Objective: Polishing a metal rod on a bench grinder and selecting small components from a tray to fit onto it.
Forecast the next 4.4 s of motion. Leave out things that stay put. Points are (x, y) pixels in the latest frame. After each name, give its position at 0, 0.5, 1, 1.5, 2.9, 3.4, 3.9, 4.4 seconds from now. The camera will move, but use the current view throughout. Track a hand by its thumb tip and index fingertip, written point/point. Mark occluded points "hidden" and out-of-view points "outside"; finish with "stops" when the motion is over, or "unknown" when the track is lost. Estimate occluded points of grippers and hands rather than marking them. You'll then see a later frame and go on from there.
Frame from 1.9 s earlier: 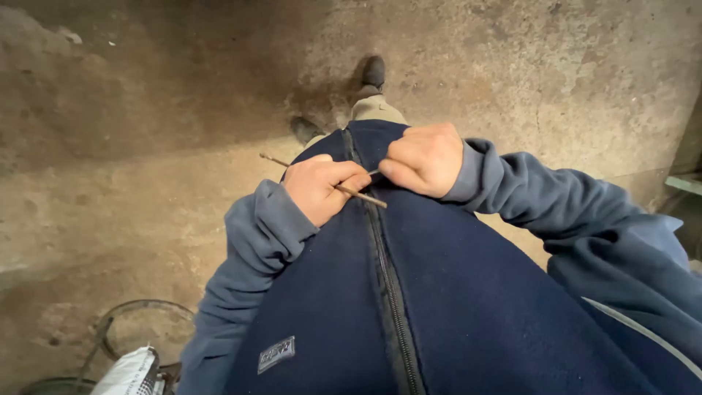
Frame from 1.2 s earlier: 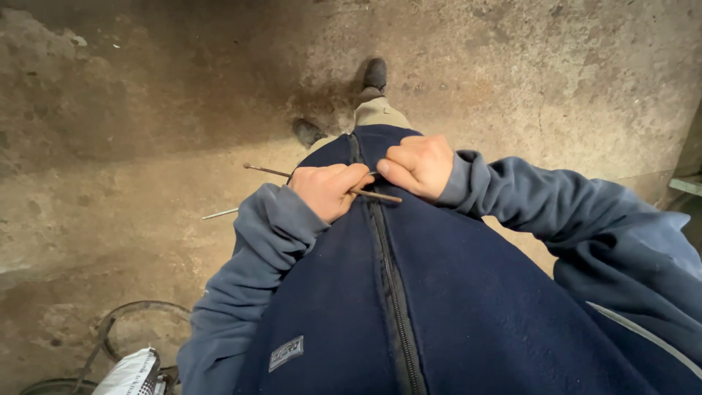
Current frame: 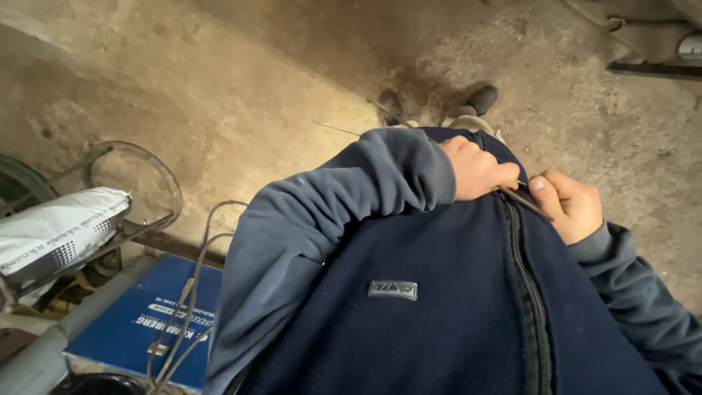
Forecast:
silver threaded metal rod: (428, 155) (432, 165) (525, 162) (529, 73) (460, 91) (446, 122) (475, 174) (475, 175)
long rusty bolt: (463, 160) (458, 167) (497, 162) (478, 99) (455, 144) (458, 151) (465, 180) (462, 182)
small metal nut: hidden (542, 188) (550, 176) hidden hidden hidden (556, 193) (555, 203)
left hand: (504, 185)/(501, 176) (498, 186)/(496, 179) (526, 168)/(529, 169) (527, 81)/(535, 71) (514, 165)/(532, 143) (505, 164)/(513, 158) (485, 186)/(501, 177) (492, 190)/(498, 182)
right hand: (533, 181)/(531, 194) (528, 192)/(542, 178) (543, 179)/(551, 168) (502, 156)/(488, 148) (520, 167)/(535, 169) (519, 184)/(533, 188) (566, 200)/(556, 180) (552, 209)/(565, 196)

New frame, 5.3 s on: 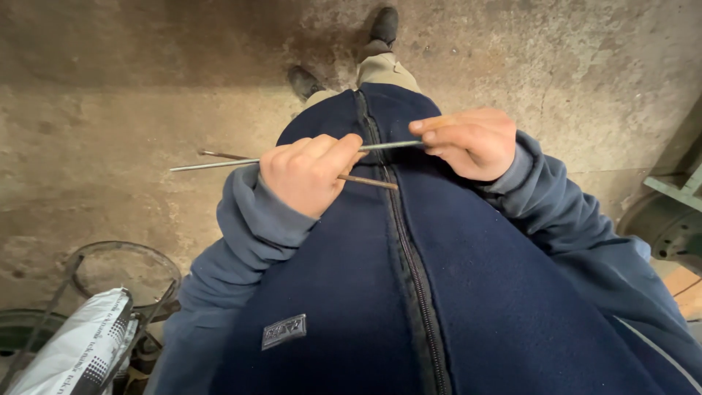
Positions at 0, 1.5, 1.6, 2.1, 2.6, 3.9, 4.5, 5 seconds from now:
silver threaded metal rod: (298, 157) (297, 157) (305, 158) (322, 163) (328, 155) (346, 96) (345, 105) (349, 109)
long rusty bolt: (298, 169) (294, 171) (299, 172) (328, 176) (306, 177) (288, 140) (287, 147) (284, 151)
small metal nut: (424, 142) (435, 140) (445, 134) (446, 112) (427, 100) (396, 118) (395, 127) (392, 133)
left hand: (363, 155)/(356, 147) (354, 153)/(348, 154) (360, 156)/(348, 159) (365, 162)/(352, 159) (363, 160)/(360, 147) (349, 109)/(333, 113) (347, 117)/(333, 119) (349, 122)/(333, 124)
right hand: (428, 145)/(433, 139) (427, 143)/(430, 132) (440, 141)/(438, 133) (452, 114)/(443, 102) (431, 106)/(426, 96) (397, 130)/(393, 109) (393, 126)/(410, 124) (386, 138)/(399, 130)

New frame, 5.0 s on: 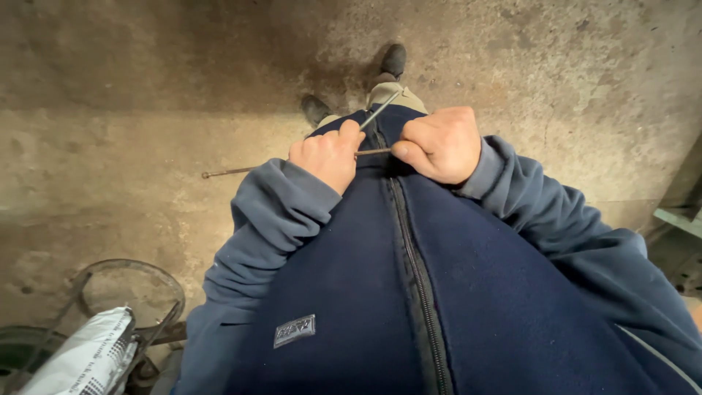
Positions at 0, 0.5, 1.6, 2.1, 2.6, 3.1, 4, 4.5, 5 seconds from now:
silver threaded metal rod: (362, 126) (360, 130) (359, 137) (365, 142) (363, 145) (359, 139) (184, 25) (119, 87) outside
long rusty bolt: (302, 162) (307, 164) (306, 171) (308, 172) (308, 173) (313, 158) outside outside outside
small metal nut: (403, 146) (401, 151) (394, 155) (390, 159) (385, 163) hidden hidden outside hidden
left hand: (362, 138)/(347, 139) (360, 141)/(346, 144) (355, 148)/(341, 151) (360, 152)/(349, 152) (361, 158)/(350, 155) (360, 151)/(347, 146) (191, 18)/(180, 8) (118, 84)/(113, 80) outside
right hand: (396, 151)/(409, 143) (396, 162)/(408, 146) (641, 213)/(637, 227) (411, 195)/(379, 189) (395, 171)/(392, 155) (384, 163)/(394, 154) outside outside (57, 74)/(25, 56)

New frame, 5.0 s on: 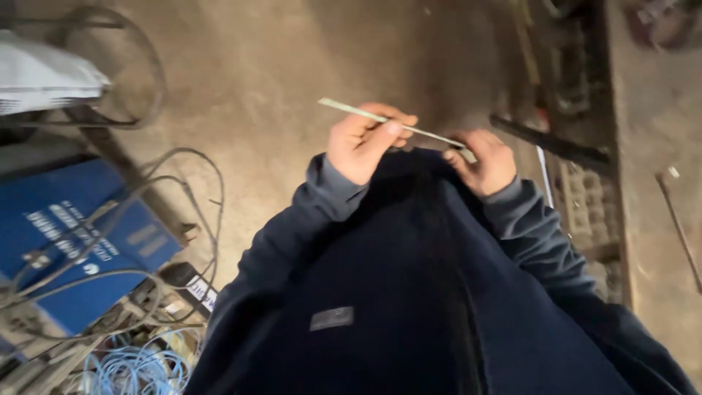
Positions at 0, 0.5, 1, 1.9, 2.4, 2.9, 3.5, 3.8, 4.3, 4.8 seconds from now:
silver threaded metal rod: (393, 123) outside outside outside outside outside outside outside outside outside
left hand: (391, 120)/(398, 113) outside outside outside outside outside outside outside outside outside
right hand: (443, 158)/(446, 134) outside outside outside outside outside outside outside outside outside

